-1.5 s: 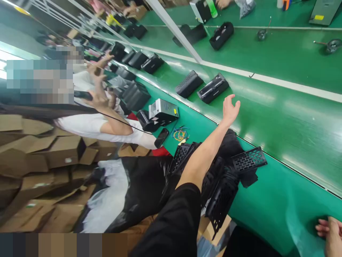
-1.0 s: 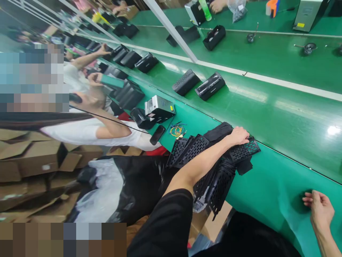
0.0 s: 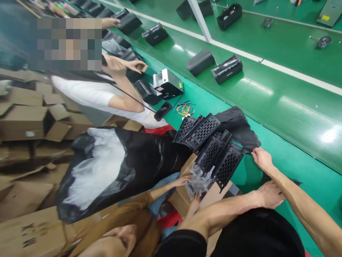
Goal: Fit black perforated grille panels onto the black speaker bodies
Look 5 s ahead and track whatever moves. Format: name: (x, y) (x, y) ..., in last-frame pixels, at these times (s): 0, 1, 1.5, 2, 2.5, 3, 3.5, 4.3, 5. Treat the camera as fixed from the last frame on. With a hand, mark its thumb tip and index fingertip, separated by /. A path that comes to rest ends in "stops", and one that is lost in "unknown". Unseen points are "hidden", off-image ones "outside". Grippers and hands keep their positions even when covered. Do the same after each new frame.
black perforated grille panel: (281, 182) (279, 179) (278, 180) (287, 183) (291, 188) (293, 189) (292, 188) (291, 187) (290, 186)
black mesh fabric sheet: (248, 141) (278, 182) (278, 180) (286, 183) (290, 188) (292, 190) (292, 189) (291, 188) (290, 187)
right hand: (253, 153)/(253, 156) (293, 184)/(293, 190) (295, 181)/(298, 180) (308, 185)/(305, 181) (313, 192)/(310, 185) (317, 193)/(312, 186) (314, 195)/(311, 187) (313, 191)/(309, 186) (311, 194)/(308, 186)

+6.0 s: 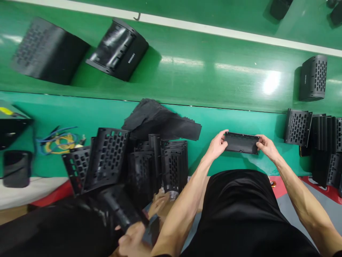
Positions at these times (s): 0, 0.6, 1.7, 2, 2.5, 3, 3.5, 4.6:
black perforated grille panel: (242, 143) (243, 142) (243, 142) (238, 146) (233, 141) (233, 141) (239, 142) (233, 149)
black mesh fabric sheet: (242, 144) (243, 143) (243, 143) (238, 147) (233, 142) (233, 142) (239, 142) (233, 149)
black speaker body: (118, 49) (118, 49) (118, 49) (118, 49) (128, 47) (236, 108) (261, 123) (259, 151)
left hand: (227, 144)/(229, 131) (229, 140)/(226, 129) (226, 139)/(224, 129) (197, 110)/(188, 100) (143, 58)/(114, 43) (231, 112)/(233, 109) (220, 140)/(230, 142) (217, 134)/(239, 133)
right hand: (256, 144)/(254, 137) (254, 146)/(256, 139) (242, 156)/(240, 150) (243, 155)/(242, 151) unknown

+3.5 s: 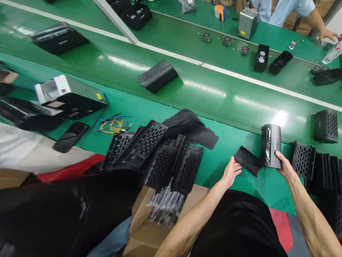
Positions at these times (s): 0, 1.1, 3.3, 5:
black perforated grille panel: (247, 161) (244, 162) hidden (254, 183)
black speaker body: (271, 146) (268, 164) (275, 172) (255, 185)
left hand: (231, 156)/(239, 160) (232, 147)/(250, 151) (245, 159)/(253, 149) (240, 163)/(241, 158)
right hand: (274, 152)/(271, 151) (273, 171)/(270, 158) unknown

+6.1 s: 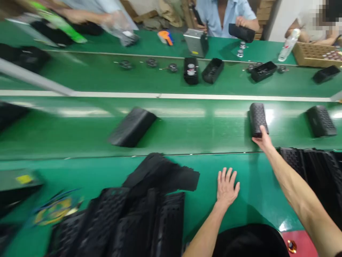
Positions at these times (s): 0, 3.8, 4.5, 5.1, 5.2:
black perforated grille panel: (259, 118) (277, 161) stops
black speaker body: (259, 121) (277, 167) stops
black perforated grille panel: (171, 225) (171, 225) (174, 229) (234, 207) (234, 208)
left hand: (237, 183)/(236, 172) (243, 173)/(239, 175) (193, 246)/(195, 238) (224, 218)/(225, 214) (231, 207)/(230, 205)
right hand: (261, 127)/(260, 131) (261, 206)/(262, 198) (185, 212)/(182, 209) (228, 193)/(230, 189) (213, 189)/(214, 183)

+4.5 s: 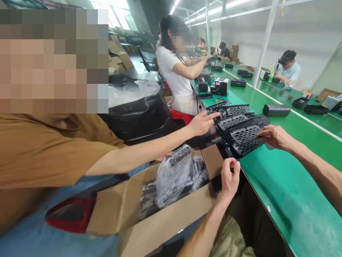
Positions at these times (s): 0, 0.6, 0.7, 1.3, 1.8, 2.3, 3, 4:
black perforated grille panel: (248, 138) (289, 189) (289, 187) (289, 186) (290, 187) (282, 186) (278, 189) (277, 193)
black mesh fabric sheet: hidden hidden hidden (294, 161) (290, 185) (282, 187) (278, 191) (279, 195)
left hand: (238, 163)/(238, 165) (272, 183)/(273, 183) (280, 189)/(281, 187) (281, 165)/(278, 149) (286, 176)/(285, 177) (270, 176)/(269, 167) (269, 178)/(261, 171) (271, 178)/(263, 175)
right hand: (262, 139)/(257, 139) (285, 178)/(287, 181) (277, 159)/(279, 159) (305, 154)/(302, 161) (299, 179)/(301, 186) (295, 185)/(296, 177) (296, 190)/(293, 188) (296, 195)/(290, 187)

